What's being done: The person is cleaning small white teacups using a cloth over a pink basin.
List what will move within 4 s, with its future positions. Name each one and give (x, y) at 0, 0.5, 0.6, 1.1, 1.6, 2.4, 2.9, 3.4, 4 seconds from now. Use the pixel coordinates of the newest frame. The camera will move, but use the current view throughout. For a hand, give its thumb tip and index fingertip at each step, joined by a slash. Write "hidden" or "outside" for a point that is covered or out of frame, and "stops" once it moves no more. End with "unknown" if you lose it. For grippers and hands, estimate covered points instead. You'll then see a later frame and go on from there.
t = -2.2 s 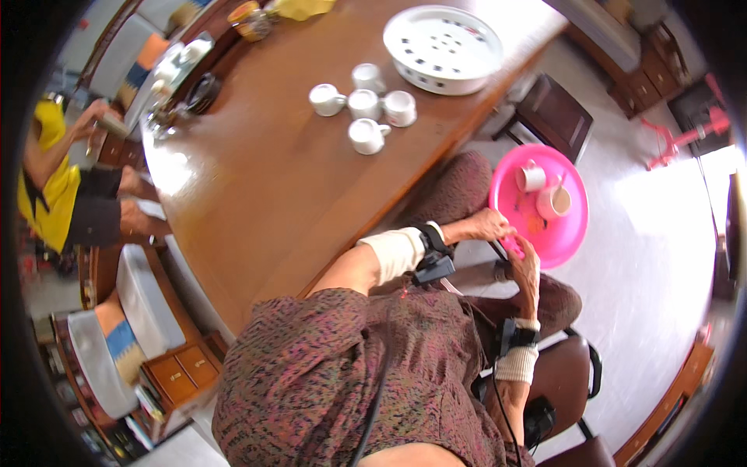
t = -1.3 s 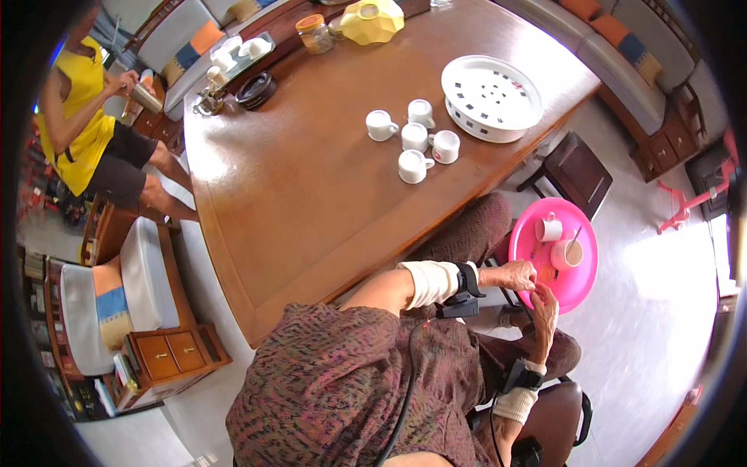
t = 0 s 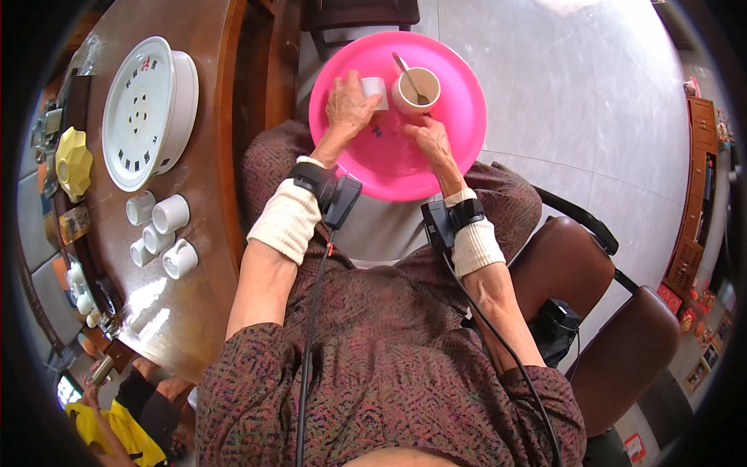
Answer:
small white teacup: (372, 93) (383, 128) (385, 127) (391, 134) (392, 126) (390, 128) (411, 127) (385, 127) (399, 127)
left hand: (370, 93)/(354, 73) (381, 126)/(368, 124) (383, 124)/(371, 123) (391, 109)/(386, 109) (387, 97)/(375, 100) (374, 87)/(380, 97) (406, 108)/(386, 102) (368, 85)/(394, 101) (391, 95)/(381, 90)
right hand: (406, 125)/(403, 123) (408, 121)/(404, 119) (396, 127)/(394, 130) (406, 128)/(404, 125) (401, 120)/(389, 124) (398, 128)/(386, 127) (433, 97)/(405, 114) (394, 126)/(386, 122) (413, 105)/(395, 111)

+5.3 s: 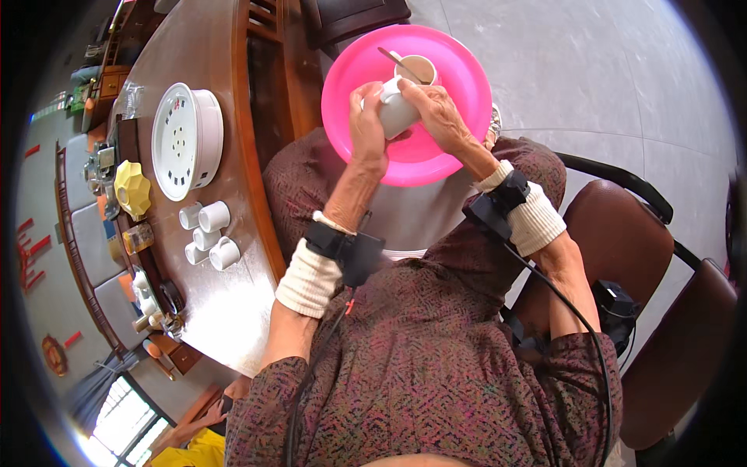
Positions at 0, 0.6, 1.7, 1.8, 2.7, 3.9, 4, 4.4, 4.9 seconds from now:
small white teacup: (396, 107) (408, 105) (395, 119) (397, 120) (393, 134) (413, 117) (427, 116) (424, 121) (419, 128)
left hand: (363, 81)/(378, 84) (418, 101)/(394, 86) (387, 100)/(381, 97) (377, 94)/(383, 95) (373, 110)/(388, 113) (402, 110)/(409, 120) (417, 109)/(414, 119) (400, 115)/(400, 123) (418, 118)/(410, 112)
right hand: (404, 82)/(393, 101) (408, 73)/(399, 92) (401, 85)/(392, 111) (393, 96)/(390, 116) (417, 102)/(415, 110) (403, 115)/(404, 117) (412, 115)/(415, 116) (404, 124)/(408, 117) (425, 132)/(422, 120)

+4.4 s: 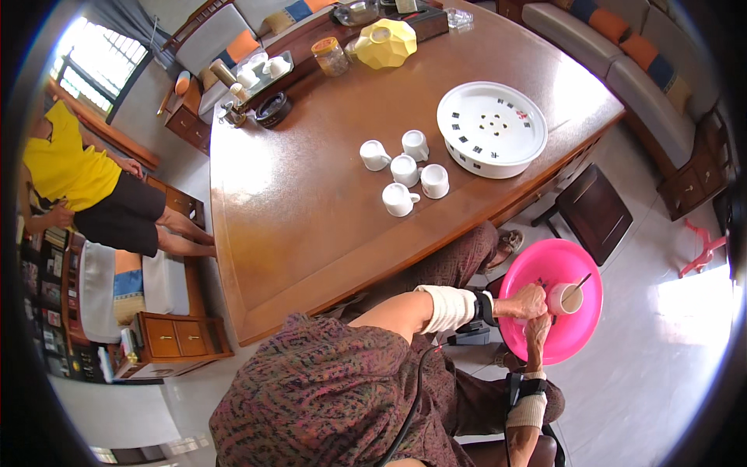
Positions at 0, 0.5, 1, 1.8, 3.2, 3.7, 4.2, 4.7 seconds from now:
small white teacup: (533, 314) (527, 313) (521, 312) (537, 313) (531, 312) (524, 316) (535, 299) (529, 298)
left hand: (541, 301)/(533, 302) (544, 315)/(543, 306) (536, 311)/(532, 294) (547, 316)/(554, 295) (531, 302)/(536, 290) (540, 306)/(537, 295) (547, 272)/(552, 288) (542, 266)/(547, 291)
right hand: (530, 303)/(533, 302) (534, 323)/(540, 317) (540, 307)/(531, 305) (556, 312)/(550, 305) (541, 307)/(538, 303) (541, 308)/(535, 306) (546, 317)/(551, 309) (548, 322)/(549, 321)

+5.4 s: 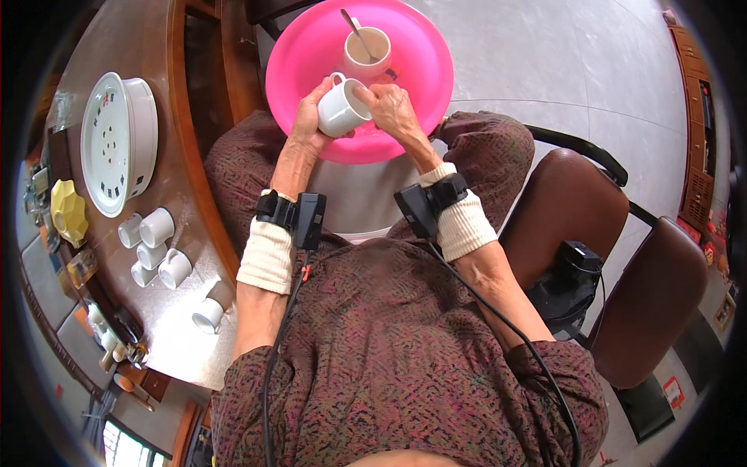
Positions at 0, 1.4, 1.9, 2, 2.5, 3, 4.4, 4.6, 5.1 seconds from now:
small white teacup: (343, 107) (337, 99) (338, 92) (339, 97) (343, 91) (346, 101) (350, 37) (335, 43) (236, 22)
left hand: (325, 75)/(343, 78) (326, 71)/(335, 73) (325, 72)/(336, 71) (322, 71)/(335, 73) (332, 71)/(340, 74) (336, 77)/(341, 85) (373, 66)/(320, 9) (364, 68)/(323, 7) (272, 33)/outside
right hand: (358, 87)/(367, 100) (335, 107)/(335, 96) (331, 100)/(334, 94) (328, 123)/(339, 104) (333, 103)/(340, 92) (366, 80)/(356, 84) (394, 17)/(369, 19) (396, 31)/(382, 30) (336, 37)/(347, 16)

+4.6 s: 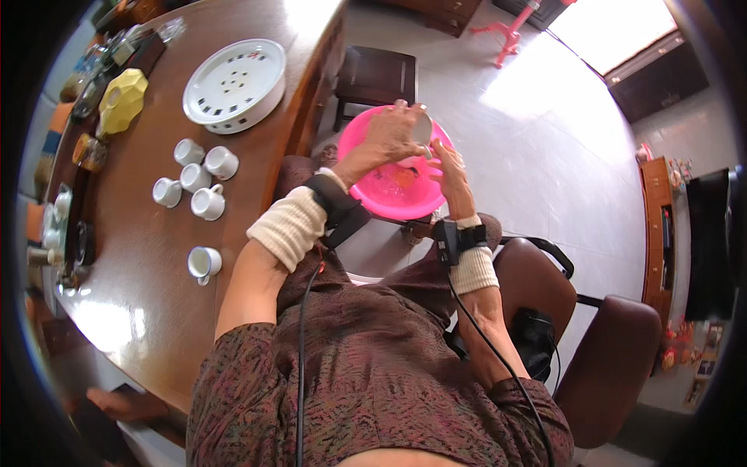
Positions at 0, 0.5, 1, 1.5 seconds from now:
small white teacup: (417, 128) (389, 84) (162, 128) (161, 159)
left hand: (427, 148)/(419, 106) (403, 102)/(384, 61) (169, 122)/(148, 103) (166, 161)/(148, 141)
right hand: (443, 139)/(433, 137) (417, 126)/(422, 119) (337, 126)/(339, 119) (217, 267)/(188, 245)

